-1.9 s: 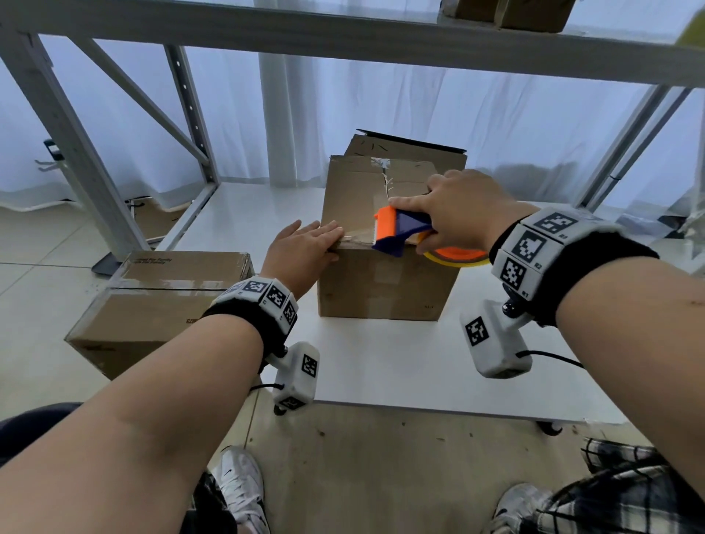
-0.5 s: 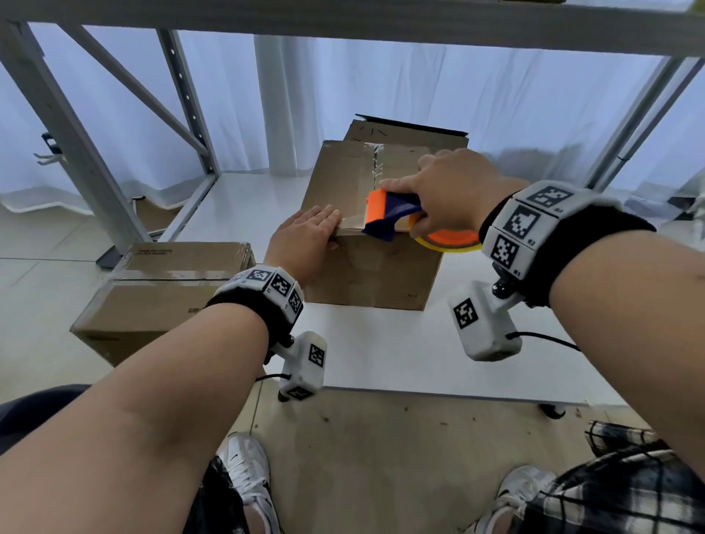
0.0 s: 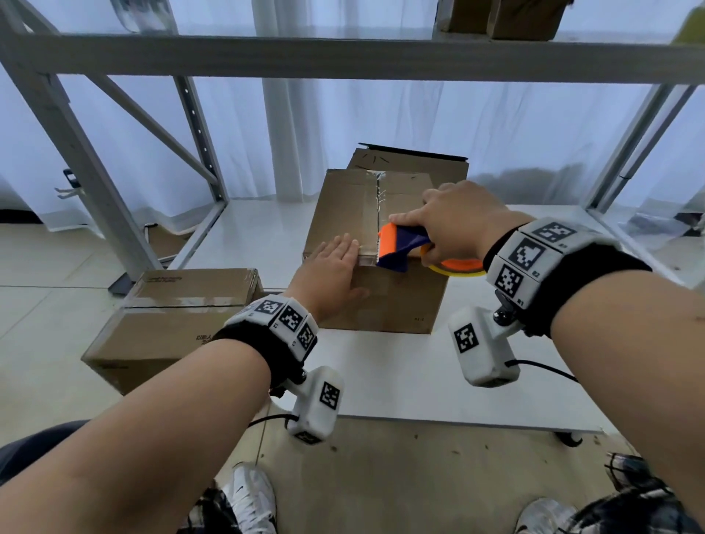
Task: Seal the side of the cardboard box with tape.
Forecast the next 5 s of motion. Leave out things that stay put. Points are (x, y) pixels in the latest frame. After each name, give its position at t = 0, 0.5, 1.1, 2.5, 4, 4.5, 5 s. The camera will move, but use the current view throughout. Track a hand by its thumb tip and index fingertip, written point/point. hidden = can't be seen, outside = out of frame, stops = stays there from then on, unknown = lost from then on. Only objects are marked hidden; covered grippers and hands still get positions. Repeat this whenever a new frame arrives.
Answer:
taped brown cardboard box: (372, 253) (371, 253) (374, 251) (375, 244) (354, 245) stops
orange and blue tape dispenser: (416, 247) (413, 244) (421, 239) (437, 248) (410, 243) (442, 246) (433, 237)
left hand: (369, 282)/(356, 232) (350, 274)/(345, 228) (348, 275)/(344, 229) (389, 290)/(376, 236) (363, 263)/(365, 233) (372, 272)/(373, 232) (387, 281)/(381, 232)
right hand: (415, 256)/(385, 210) (410, 253)/(381, 206) (423, 251)/(391, 204) (432, 256)/(408, 210) (408, 254)/(385, 204) (443, 258)/(422, 205) (437, 246)/(414, 198)

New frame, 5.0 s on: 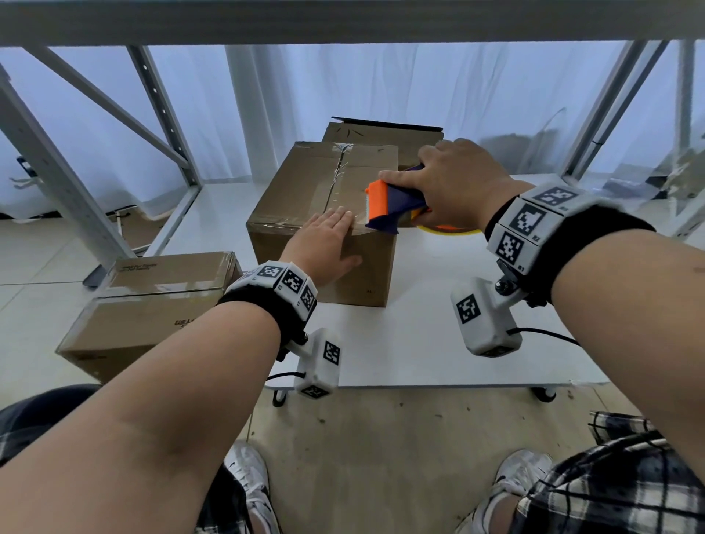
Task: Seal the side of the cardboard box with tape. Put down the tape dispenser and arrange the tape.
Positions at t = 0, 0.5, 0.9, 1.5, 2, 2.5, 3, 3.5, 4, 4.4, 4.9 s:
orange and blue tape dispenser: (403, 206) (419, 213) (422, 226) (466, 228) (467, 230) (482, 236) (483, 241) (491, 261) (472, 257) (478, 289) (454, 268)
left hand: (361, 253)/(353, 205) (363, 259)/(357, 203) (369, 250)/(368, 205) (384, 262)/(379, 210) (397, 264)/(389, 214) (400, 263)/(402, 218) (389, 239)/(395, 214) (388, 238)/(395, 212) (389, 241)/(405, 215) (377, 242)/(394, 217) (386, 238)/(402, 209)
right hand: (407, 215)/(382, 167) (419, 226)/(396, 176) (422, 234)/(406, 183) (466, 238)/(452, 189) (467, 240)/(456, 190) (479, 249)/(466, 200) (474, 254)/(469, 205) (484, 280)/(482, 228) (466, 261)/(445, 223) (474, 296)/(462, 263) (444, 252)/(477, 247)

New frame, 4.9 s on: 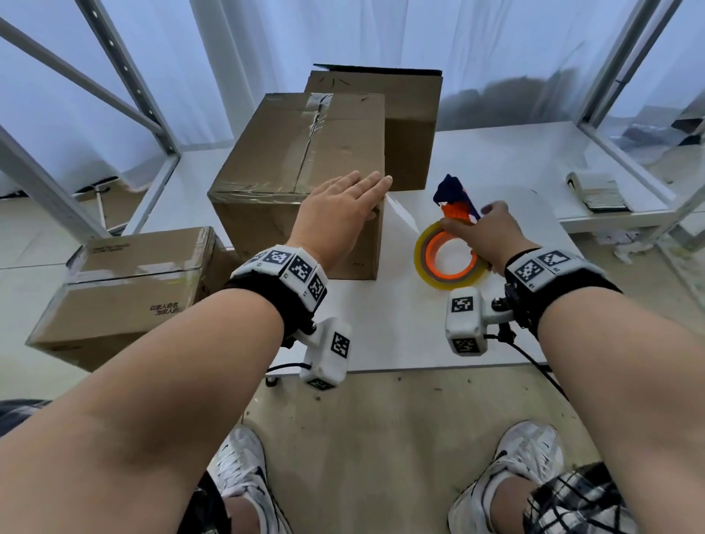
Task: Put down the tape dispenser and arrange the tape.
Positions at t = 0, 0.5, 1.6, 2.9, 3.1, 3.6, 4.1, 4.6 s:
taped brown cardboard box: (302, 182) (320, 179) (312, 187) (309, 184) (312, 187) stops
orange and blue tape dispenser: (452, 237) (467, 254) (447, 264) stops
left hand: (371, 205)/(388, 170) (398, 199)/(411, 160) (299, 199)/(317, 156) (263, 185)/(270, 175) (267, 211)/(267, 179) (289, 193)/(288, 170) (308, 176)/(312, 170) (321, 206)/(314, 168)
right hand: (441, 218)/(479, 210) (462, 218)/(485, 196) (395, 205)/(402, 147) (281, 207)/(274, 188) (303, 196)/(291, 183) (312, 161)/(321, 183) (321, 163)/(317, 176) (321, 186)/(320, 177)

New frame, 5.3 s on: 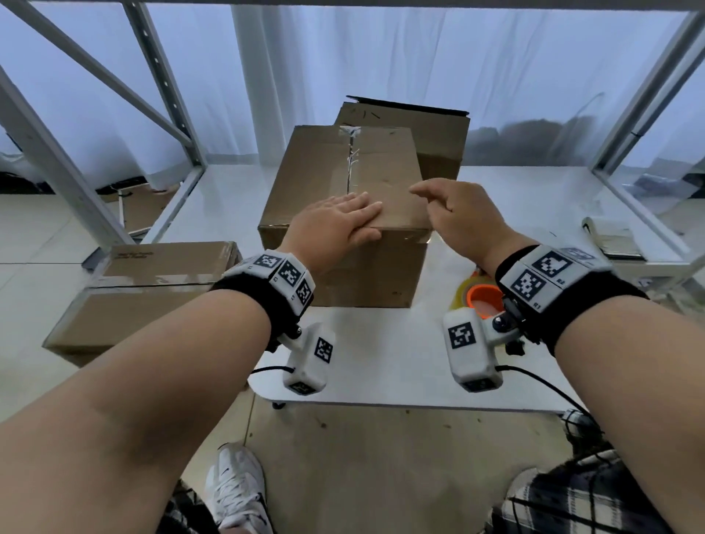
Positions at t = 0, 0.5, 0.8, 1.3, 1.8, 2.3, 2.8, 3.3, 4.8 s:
taped brown cardboard box: (349, 214) (346, 214) (349, 215) (349, 214) (349, 215) (347, 215) (347, 215) (344, 213) (332, 212)
left hand: (378, 231)/(380, 199) (398, 233)/(405, 198) (406, 232)/(408, 197) (412, 234)/(420, 202) (409, 234)/(423, 205) (410, 232)/(422, 204) (406, 231)/(416, 199) (399, 254)/(414, 201) (420, 247)/(402, 214)
right hand: (429, 198)/(409, 187) (445, 193)/(436, 184) (411, 259)/(442, 215) (459, 242)/(463, 243) (447, 261)/(450, 266) (414, 275)/(420, 278) (427, 238)/(430, 225) (396, 255)/(412, 217) (387, 270)/(402, 217)

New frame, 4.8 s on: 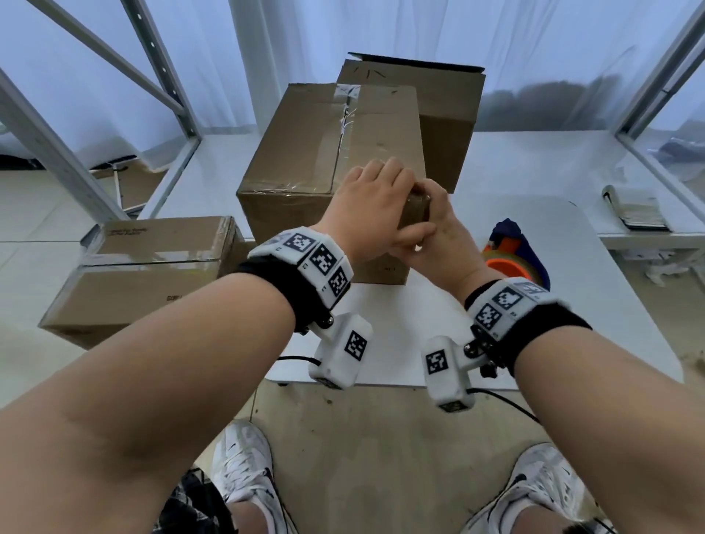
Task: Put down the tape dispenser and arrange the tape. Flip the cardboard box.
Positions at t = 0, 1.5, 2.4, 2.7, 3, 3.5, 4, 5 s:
taped brown cardboard box: (333, 179) (305, 188) (344, 188) (343, 194) (340, 202) (348, 205) (342, 206) (410, 184)
orange and blue tape dispenser: (512, 259) (512, 259) (512, 259) (512, 259) (512, 259) (512, 259) (512, 259) (508, 284)
left hand: (430, 217)/(410, 181) (370, 249)/(373, 188) (315, 196)/(295, 160) (321, 192)/(288, 172) (264, 161)/(264, 192) (280, 193)/(276, 169) (316, 222)/(313, 180) (394, 212)/(383, 179)
right hand: (393, 243)/(411, 183) (381, 194)/(422, 177) (462, 153)/(460, 187) (391, 175)/(427, 156) (334, 191)/(340, 169) (264, 263)/(312, 184) (393, 246)/(384, 192) (511, 277)/(550, 269)

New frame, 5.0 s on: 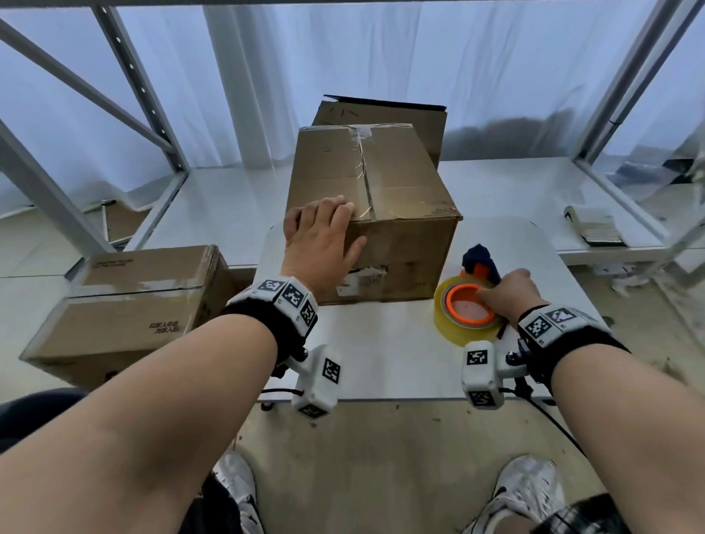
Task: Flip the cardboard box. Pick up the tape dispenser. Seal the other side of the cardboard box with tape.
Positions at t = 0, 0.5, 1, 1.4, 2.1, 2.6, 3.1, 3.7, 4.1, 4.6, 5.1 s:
orange and blue tape dispenser: (469, 298) (497, 261) (363, 141) (323, 180) (333, 187) (330, 180) (322, 194) (353, 211) (350, 217) (379, 201) (353, 181)
left hand: (362, 237)/(351, 208) (370, 224)/(366, 202) (268, 109)/(321, 175) (299, 151)/(310, 176) (302, 181)/(308, 184) (305, 173)/(306, 175) (298, 177)/(296, 185) (304, 187)/(303, 194) (313, 183)/(309, 195) (262, 181)/(259, 199) (277, 193)/(265, 220)
right hand: (477, 293)/(512, 285) (501, 261)/(502, 245) (389, 184)/(395, 120) (365, 207)/(362, 146) (377, 210)/(367, 150) (360, 219)/(368, 145) (353, 222)/(359, 157) (372, 230)/(382, 184) (350, 240)/(369, 182) (377, 220)/(363, 151) (366, 192)/(339, 153)

